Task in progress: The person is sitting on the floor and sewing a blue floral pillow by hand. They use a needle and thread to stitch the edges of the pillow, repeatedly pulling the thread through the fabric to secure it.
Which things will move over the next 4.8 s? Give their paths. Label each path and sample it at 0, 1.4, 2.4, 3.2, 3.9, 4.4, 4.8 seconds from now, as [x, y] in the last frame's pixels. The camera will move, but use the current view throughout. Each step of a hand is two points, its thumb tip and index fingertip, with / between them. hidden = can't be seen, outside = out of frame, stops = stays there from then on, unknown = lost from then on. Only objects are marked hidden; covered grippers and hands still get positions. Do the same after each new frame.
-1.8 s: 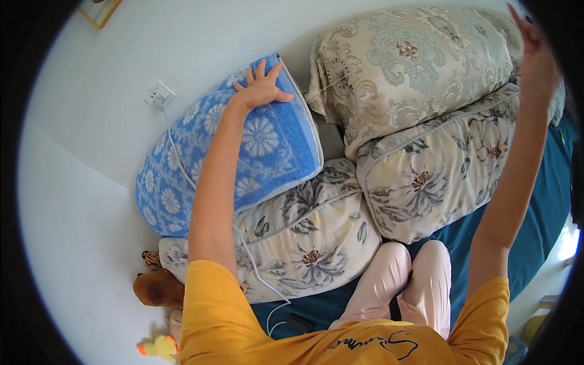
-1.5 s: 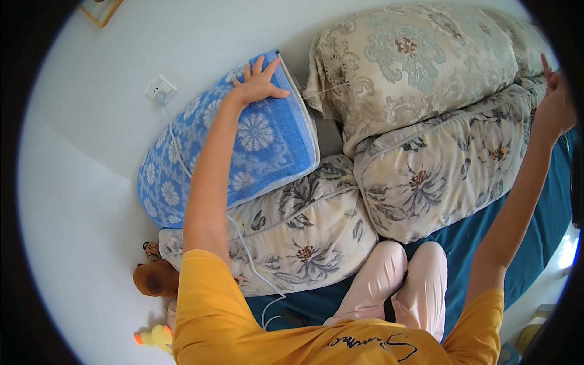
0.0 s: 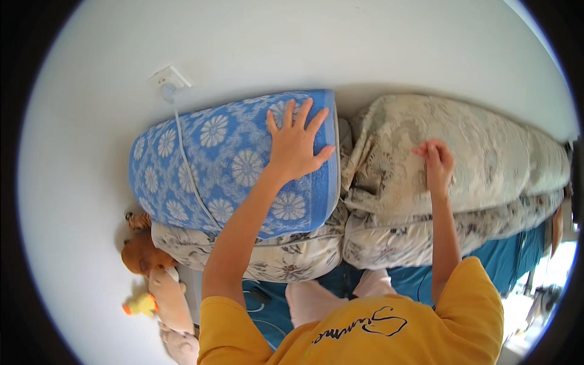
sewing needle with pale thread: [426, 146] [331, 192] [332, 195] [334, 195] [338, 197] [331, 192] [330, 192]
right hand: [431, 146]/[426, 144] [332, 197]/[329, 196] [334, 197]/[332, 197] [338, 197]/[336, 195] [343, 200]/[341, 197] [334, 195]/[332, 195] [333, 194]/[330, 195]

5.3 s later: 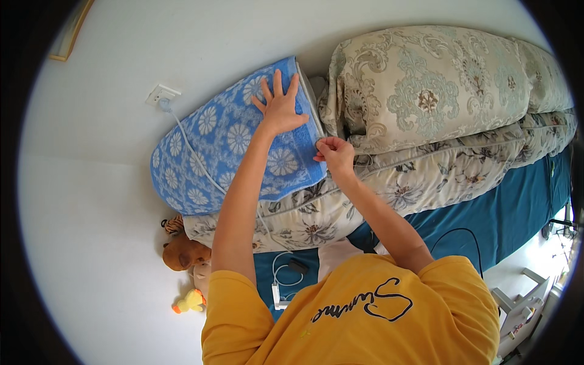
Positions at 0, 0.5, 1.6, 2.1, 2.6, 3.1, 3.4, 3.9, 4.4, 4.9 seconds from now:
sewing needle with pale thread: [318, 141] [317, 139] [317, 138] [319, 137] [315, 134] [311, 128] [312, 126] [318, 122] [318, 109] [366, 18]
right hand: [318, 143]/[318, 144] [318, 143]/[318, 143] [315, 144]/[317, 140] [318, 147]/[321, 142] [317, 141]/[319, 142] [318, 128]/[320, 125] [317, 127]/[320, 126] [321, 124]/[322, 122] [322, 101]/[321, 102] [375, 2]/[370, 12]

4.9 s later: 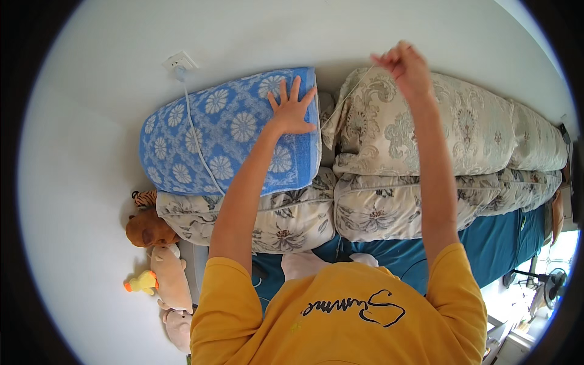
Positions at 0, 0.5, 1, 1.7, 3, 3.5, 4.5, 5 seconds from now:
sewing needle with pale thread: [392, 55] [521, 80] [321, 136] [321, 138] [314, 139] stops
right hand: [404, 43]/[397, 51] [519, 75]/[518, 72] [324, 139]/[323, 139] [323, 141]/[322, 142] [315, 139]/[313, 140] [312, 133]/[312, 136] [313, 137]/[312, 138] [314, 142]/[315, 141]

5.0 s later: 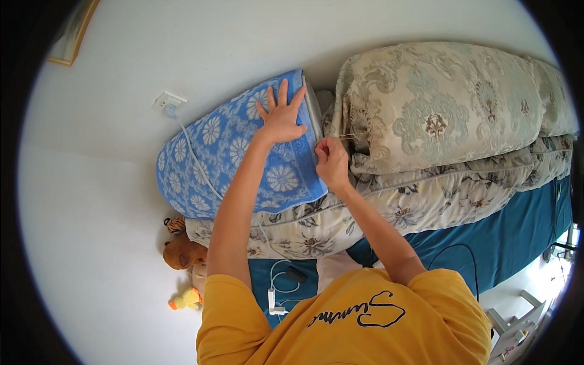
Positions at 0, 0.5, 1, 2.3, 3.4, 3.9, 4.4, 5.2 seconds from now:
sewing needle with pale thread: [318, 142] [314, 140] [316, 140] [320, 119] outside [386, 86] [313, 131] [311, 129]
left hand: [302, 128]/[304, 90] [303, 129]/[304, 91] [303, 129]/[305, 91] [307, 122]/[314, 86] [309, 125]/[310, 86] [307, 111]/[300, 80] [307, 108]/[301, 77] [304, 112]/[302, 78]
right hand: [320, 150]/[321, 149] [317, 144]/[318, 145] [319, 145]/[321, 145] [320, 120]/[326, 124] unknown

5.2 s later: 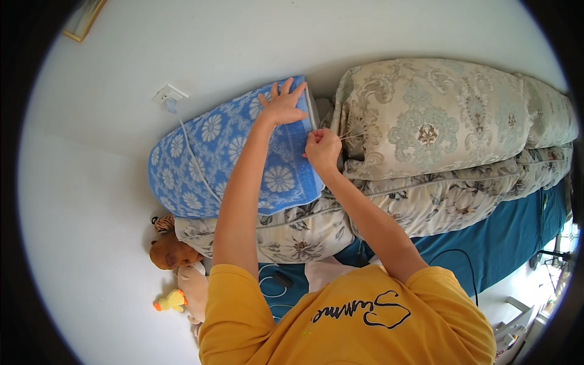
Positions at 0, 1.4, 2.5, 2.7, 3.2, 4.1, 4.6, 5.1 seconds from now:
left hand: [304, 117]/[304, 84] [299, 109]/[303, 103] [304, 119]/[303, 88] stops
right hand: [310, 134]/[311, 138] [311, 134]/[313, 136] [312, 141]/[315, 143] [313, 142]/[314, 143] [313, 144]/[316, 144] [312, 139]/[314, 141] [310, 137]/[312, 140] [314, 126]/[318, 126]

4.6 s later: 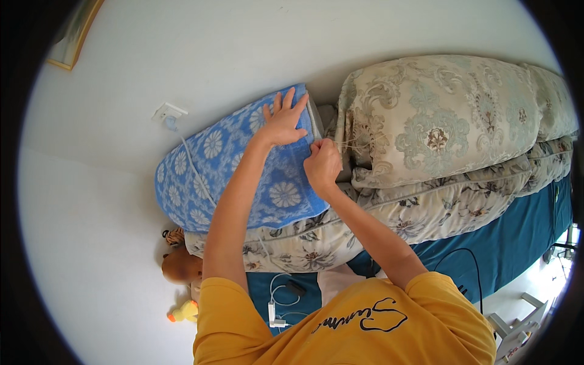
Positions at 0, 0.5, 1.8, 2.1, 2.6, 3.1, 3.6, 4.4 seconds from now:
sewing needle with pale thread: [314, 142] [314, 132] [489, 18] [354, 116] [312, 137] stops
left hand: [304, 133]/[306, 97] [307, 132]/[307, 96] [306, 127]/[302, 90] [303, 117]/[294, 87] [305, 116]/[297, 87] [305, 117]/[297, 87] stops
right hand: [314, 147]/[316, 150] [317, 136]/[321, 136] [489, 10]/[484, 11] [361, 110]/[357, 108] [312, 138]/[312, 140] [312, 139]/[312, 142] [311, 136]/[313, 140] [312, 136]/[315, 138]

